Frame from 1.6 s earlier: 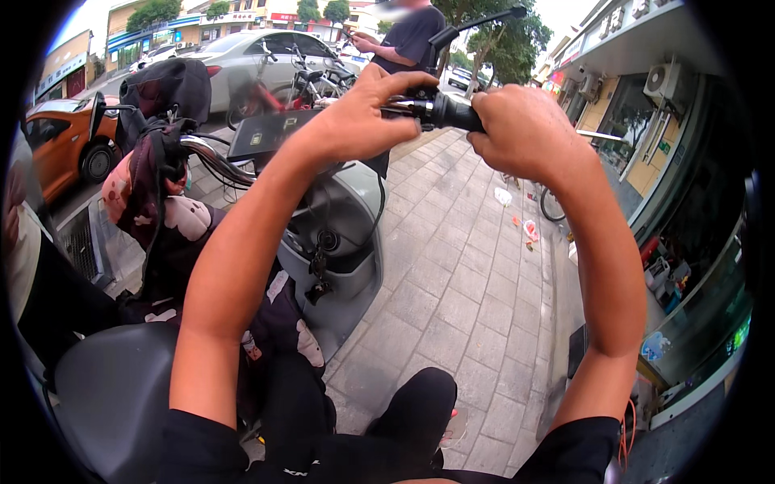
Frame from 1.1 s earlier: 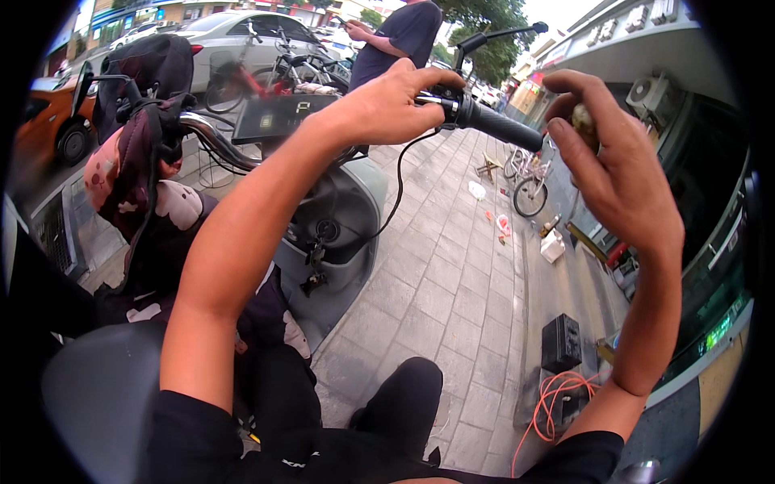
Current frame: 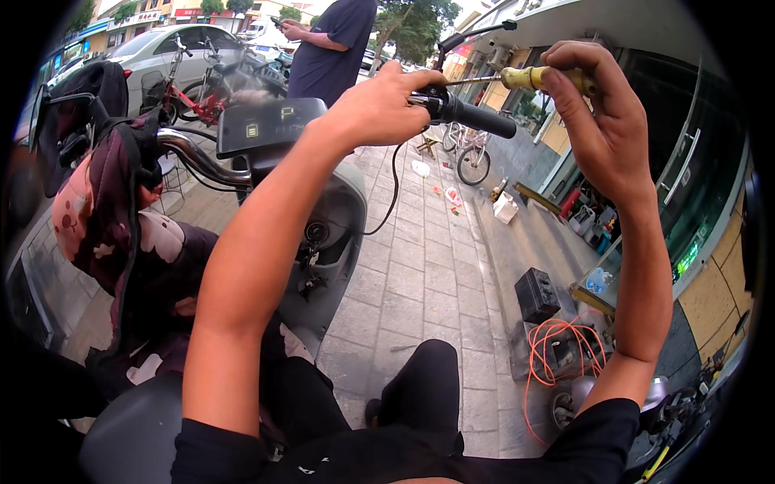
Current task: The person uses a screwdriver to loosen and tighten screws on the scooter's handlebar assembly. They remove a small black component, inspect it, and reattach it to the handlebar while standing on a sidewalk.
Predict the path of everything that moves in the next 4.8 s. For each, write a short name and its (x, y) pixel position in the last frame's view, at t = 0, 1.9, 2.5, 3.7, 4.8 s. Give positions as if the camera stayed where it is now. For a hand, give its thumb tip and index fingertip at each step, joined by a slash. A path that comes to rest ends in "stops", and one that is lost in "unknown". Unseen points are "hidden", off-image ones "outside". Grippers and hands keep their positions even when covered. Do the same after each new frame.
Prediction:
yellow-handled screwdriver: (518, 79) (494, 194) (492, 196) (543, 211) (544, 203)
scooter handlebar with black throttle grip: (480, 119) (449, 109) (450, 108) (466, 161) (475, 164)
left hand: (418, 111)/(439, 81) (383, 114)/(410, 76) (413, 97)/(408, 72) (412, 130)/(399, 117) (410, 137)/(397, 119)
right hand: (551, 80)/(551, 61) (483, 112)/(466, 126) (487, 111)/(472, 129) (489, 167)/(468, 183) (499, 186)/(480, 185)

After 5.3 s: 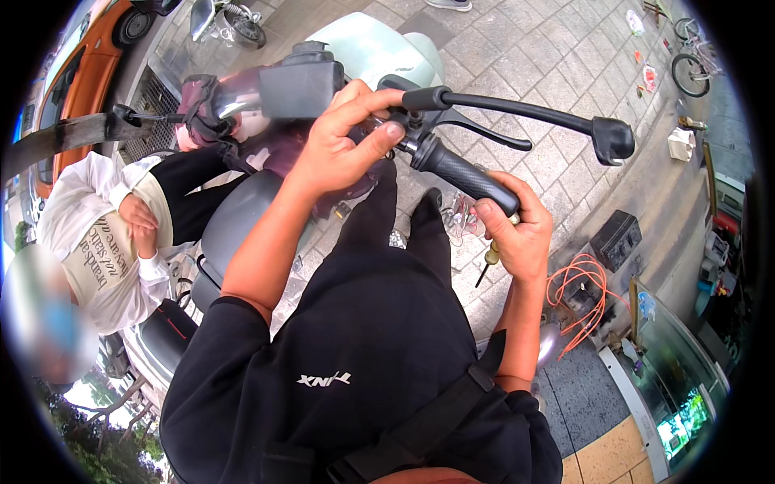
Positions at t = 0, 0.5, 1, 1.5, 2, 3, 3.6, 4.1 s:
yellow-handled screwdriver: (492, 255) (496, 253) (487, 254) (496, 258) (499, 255) (511, 248) (520, 248) (535, 246)
scooter handlebar with black throttle grip: (466, 175) (465, 172) (467, 174) (476, 171) (481, 169) (482, 157) (488, 151) (495, 145)
left hand: (401, 134)/(406, 100) (399, 134)/(406, 98) (410, 136)/(418, 103) (418, 133)/(426, 98) (421, 128)/(428, 94) (407, 114)/(434, 91) (417, 134)/(437, 93) (413, 120)/(439, 87)
right hand: (474, 206)/(485, 180) (480, 203)/(488, 177) (489, 201)/(492, 178) (508, 198)/(507, 175) (506, 198)/(511, 171) (515, 175)/(510, 162) (532, 163)/(525, 181) (548, 142)/(525, 174)

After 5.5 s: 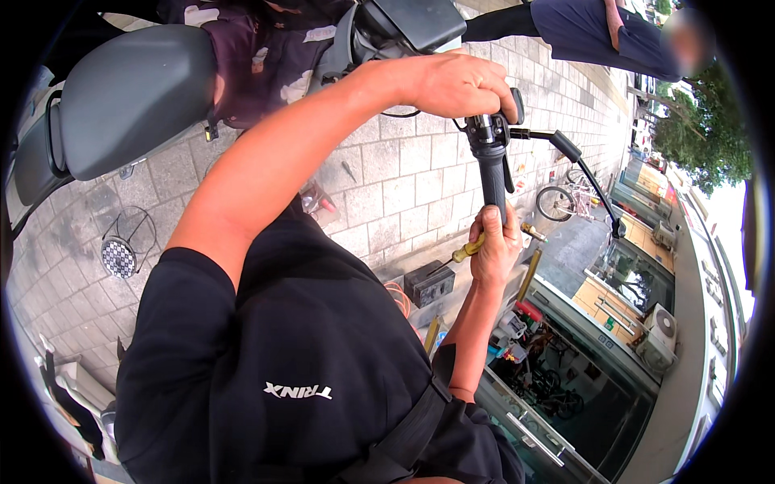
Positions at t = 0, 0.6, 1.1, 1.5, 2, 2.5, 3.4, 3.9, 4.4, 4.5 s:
yellow-handled screwdriver: (460, 254) (459, 248) (458, 254) (457, 260) (461, 267) (459, 237) (446, 243) (451, 243) (438, 250) (441, 248)
scooter handlebar with black throttle grip: (493, 180) (494, 184) (494, 183) (495, 186) (498, 190) (499, 191) (507, 195) (504, 206) (498, 206) (501, 201)
left hand: (489, 105)/(509, 118) (490, 107)/(510, 120) (490, 108)/(510, 121) (491, 107)/(509, 121) (498, 109)/(513, 122) (502, 118)/(516, 118) (482, 125)/(541, 116) (480, 128)/(536, 121) (473, 125)/(532, 118) (472, 126)/(530, 119)
right hand: (488, 207)/(489, 194) (482, 206)/(503, 199) (494, 211)/(496, 198) (516, 206)/(485, 206) (525, 201)/(488, 219) (521, 221)/(510, 200) (499, 220)/(526, 209) (496, 224)/(531, 224) (506, 244)/(509, 225) (504, 237)/(523, 216)

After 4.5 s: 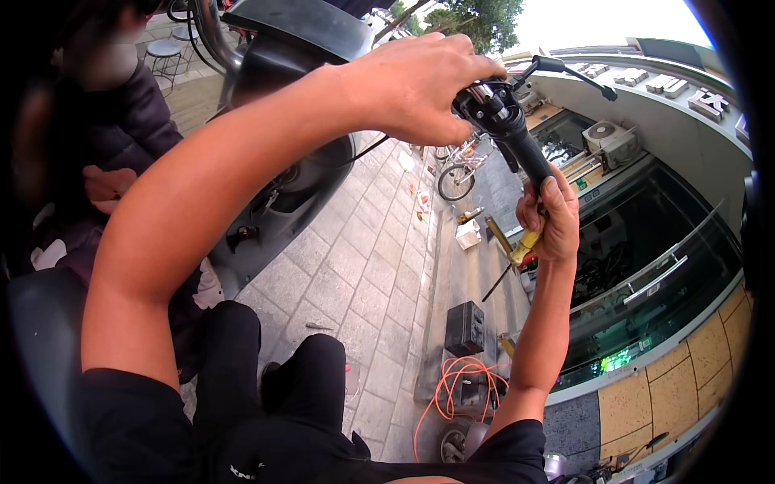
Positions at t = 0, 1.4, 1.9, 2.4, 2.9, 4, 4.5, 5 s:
yellow-handled screwdriver: (517, 255) (520, 251) (516, 249) (512, 246) (513, 249) hidden hidden (498, 221)
small black wired switch housing: (243, 236) (243, 236) (243, 236) (243, 236) (243, 236) (243, 236) (234, 223) (292, 274)
left hand: (457, 118)/(491, 66) (453, 117)/(489, 67) (457, 117)/(488, 68) (456, 122)/(489, 68) (453, 128)/(487, 68) (155, 414)/(172, 197) (209, 206)/(231, 200) (252, 261)/(296, 240)
right hand: (554, 176)/(531, 158) (535, 175)/(527, 153) (521, 178)/(545, 154) (539, 172)/(533, 152) (539, 181)/(537, 160) unknown

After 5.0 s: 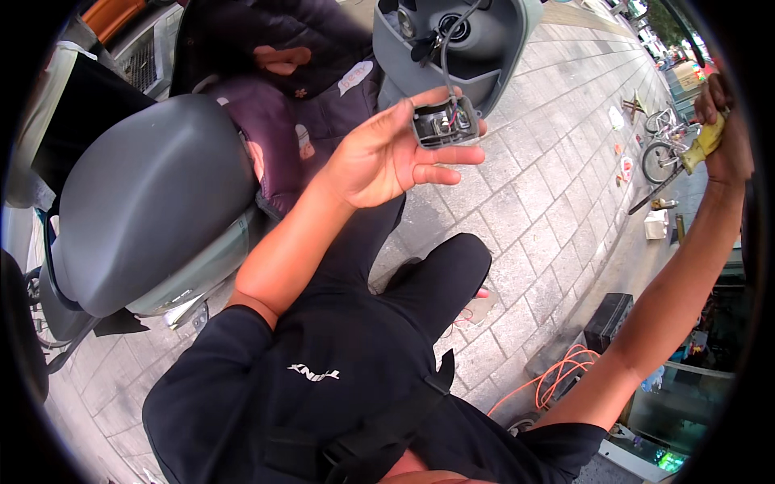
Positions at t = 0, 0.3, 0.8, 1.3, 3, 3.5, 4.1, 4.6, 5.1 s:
yellow-handled screwdriver: (690, 160) (688, 164) (694, 164) (699, 174) (695, 157) (697, 160) (699, 169) stops
small black wired switch housing: (444, 123) (454, 118) (536, 56) outside (576, 5) (579, 1) (597, 51) (609, 16) (605, 17)
left hand: (396, 90)/(457, 90) (404, 90)/(467, 86) (514, 49)/(537, 5) (632, 15)/outside outside outside (612, 5)/(616, 3) outside outside

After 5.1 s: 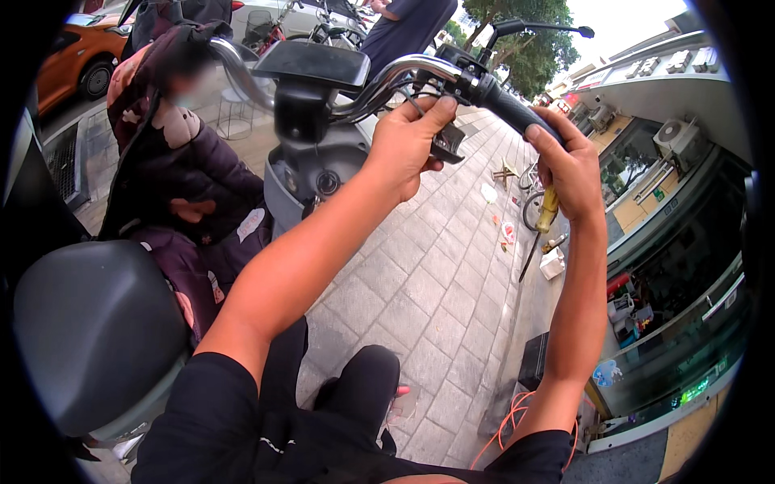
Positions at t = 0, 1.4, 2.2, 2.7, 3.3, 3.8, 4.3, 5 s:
yellow-handled screwdriver: (544, 223) (544, 230) (558, 201) (548, 182) (548, 163) (549, 167) (536, 198) (401, 321)
small black wired switch housing: (447, 143) (436, 138) (445, 139) (456, 147) (471, 130) (425, 161) (402, 190) (385, 219)
scooter handlebar with black throttle grip: (513, 113) (514, 115) (506, 96) (504, 83) (500, 73) (499, 72) (489, 84) (489, 84)
left hand: (453, 98)/(452, 112) (447, 105)/(440, 111) (453, 101)/(446, 102) (451, 101)/(449, 108) (459, 93)/(461, 98) (422, 121)/(427, 111) (402, 150)/(406, 144) (384, 175)/(397, 177)
right hand: (531, 129)/(530, 115) (532, 130)/(528, 117) (488, 90)/(518, 81) (472, 97)/(510, 113) (468, 86)/(510, 92) (463, 83)/(504, 98) (491, 81)/(523, 73) (376, 249)/(412, 202)

